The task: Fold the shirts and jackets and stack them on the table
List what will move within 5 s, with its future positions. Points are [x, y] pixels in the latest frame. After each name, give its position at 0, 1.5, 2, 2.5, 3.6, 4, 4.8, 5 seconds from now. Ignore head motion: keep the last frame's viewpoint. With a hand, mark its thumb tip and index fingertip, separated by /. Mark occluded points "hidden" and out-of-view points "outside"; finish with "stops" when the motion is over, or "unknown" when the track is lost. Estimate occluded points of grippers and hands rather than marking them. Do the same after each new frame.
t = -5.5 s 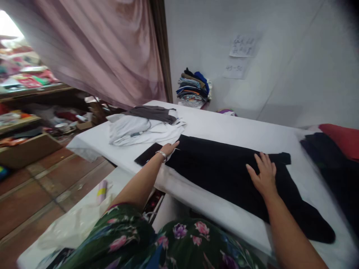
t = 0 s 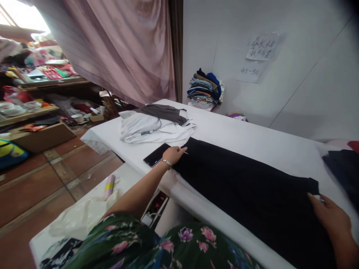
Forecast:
black shirt: [241, 188] [240, 190] [238, 190] [228, 181] [220, 171] [219, 169] [224, 176] [227, 175]
left hand: [186, 148]/[180, 154] [181, 152]/[178, 154] [199, 157]/[198, 148] [200, 161]/[197, 150] [197, 161]/[197, 151] [198, 162]/[198, 152] [200, 159]/[197, 149] [204, 158]/[202, 148]

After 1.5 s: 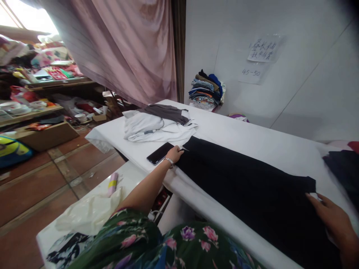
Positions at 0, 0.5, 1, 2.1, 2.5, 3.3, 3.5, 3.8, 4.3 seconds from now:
black shirt: [241, 188] [239, 187] [229, 179] [221, 170] [221, 167] [226, 174] [228, 174] [227, 176] [226, 172]
left hand: [183, 151]/[180, 153] [201, 155]/[200, 147] [201, 160]/[199, 149] [199, 159]/[198, 150] [200, 161]/[200, 151] [202, 157]/[199, 148] [206, 156]/[204, 147] [237, 189]/[246, 180] [233, 182]/[246, 179]

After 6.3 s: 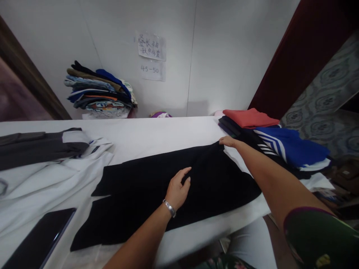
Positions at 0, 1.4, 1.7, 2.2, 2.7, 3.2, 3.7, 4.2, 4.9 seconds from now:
black shirt: [171, 191] [173, 186] [171, 187] [171, 185] [172, 183] [171, 183] [170, 180] stops
left hand: [188, 178]/[191, 168] [185, 176]/[188, 167] [185, 175]/[187, 168] [200, 183]/[200, 174] [200, 188]/[202, 180] [219, 222]/[218, 206] [209, 195]/[210, 196] [204, 185]/[205, 188] [205, 201]/[210, 195]
right hand: [220, 144]/[219, 146] [209, 172]/[207, 160] [218, 187]/[214, 173] [255, 182]/[253, 173] [256, 185]/[249, 175] [256, 181]/[250, 174] [256, 179]/[251, 174] [254, 190]/[252, 170] [259, 185]/[258, 174]

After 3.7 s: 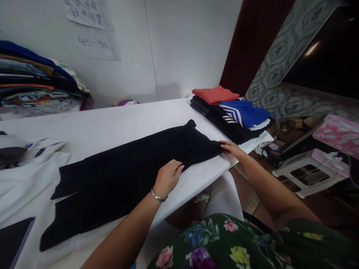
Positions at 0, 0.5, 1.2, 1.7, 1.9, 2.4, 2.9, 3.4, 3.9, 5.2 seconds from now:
black shirt: [146, 164] [145, 164] [148, 163] [148, 163] [147, 163] [149, 162] [150, 161] [149, 162] [150, 160] [153, 159]
left hand: [182, 166]/[184, 167] [177, 159]/[179, 161] [181, 172]/[185, 167] [182, 174]/[187, 169] [179, 172]/[186, 168] [180, 173]/[187, 166] [177, 168]/[185, 160] [174, 169]/[183, 160] [173, 166]/[180, 156] [199, 160]/[195, 154]
right hand: [221, 146]/[218, 143] [220, 154]/[218, 139] [223, 149]/[223, 141] [216, 150]/[215, 141] [215, 152]/[209, 142] [212, 149]/[207, 146] [209, 138]/[204, 138] [216, 145]/[213, 140] [203, 174]/[195, 169] [210, 160]/[208, 159]

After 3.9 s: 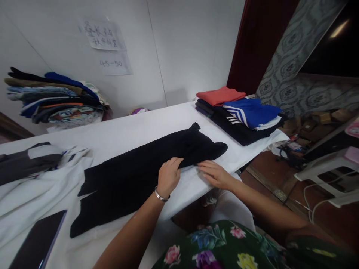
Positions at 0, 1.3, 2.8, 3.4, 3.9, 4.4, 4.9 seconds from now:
black shirt: [155, 164] [158, 162] [163, 156] [162, 158] [162, 158] [163, 158] [168, 161]
left hand: [176, 169]/[183, 159] [203, 162]/[198, 157] [199, 160]/[198, 159] [197, 153]/[195, 152] [200, 158]/[197, 155] [198, 161]/[199, 160] [195, 169]/[196, 160]
right hand: [205, 177]/[197, 171] [214, 163]/[212, 161] [224, 160]/[218, 157] [218, 156]/[210, 140] [217, 147]/[213, 146] [219, 150]/[215, 149] [201, 158]/[193, 148]

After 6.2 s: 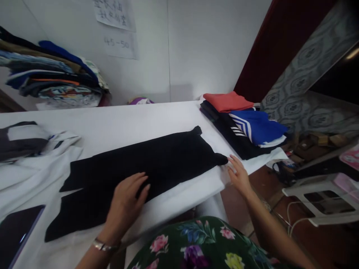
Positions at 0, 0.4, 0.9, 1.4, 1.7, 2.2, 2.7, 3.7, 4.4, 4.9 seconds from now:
black shirt: [146, 166] [148, 165] [154, 162] [156, 162] [152, 164] [154, 162] [153, 162] [156, 167] [167, 167] [163, 169]
left hand: [146, 186]/[146, 178] [181, 179]/[183, 169] [177, 165]/[177, 165] [209, 170]/[206, 155] [204, 154]/[204, 150] [206, 158]/[205, 155] [204, 153]/[203, 153] [202, 165]/[200, 156] [165, 168]/[161, 157] [74, 194]/[62, 203]
right hand: [227, 167]/[225, 159] [222, 160]/[223, 154] [227, 155]/[226, 149] [228, 152]/[226, 144] [223, 159]/[226, 148] [215, 160]/[220, 149] [220, 161]/[226, 148] [207, 157]/[201, 144] [191, 151]/[190, 143] [180, 152]/[176, 142]

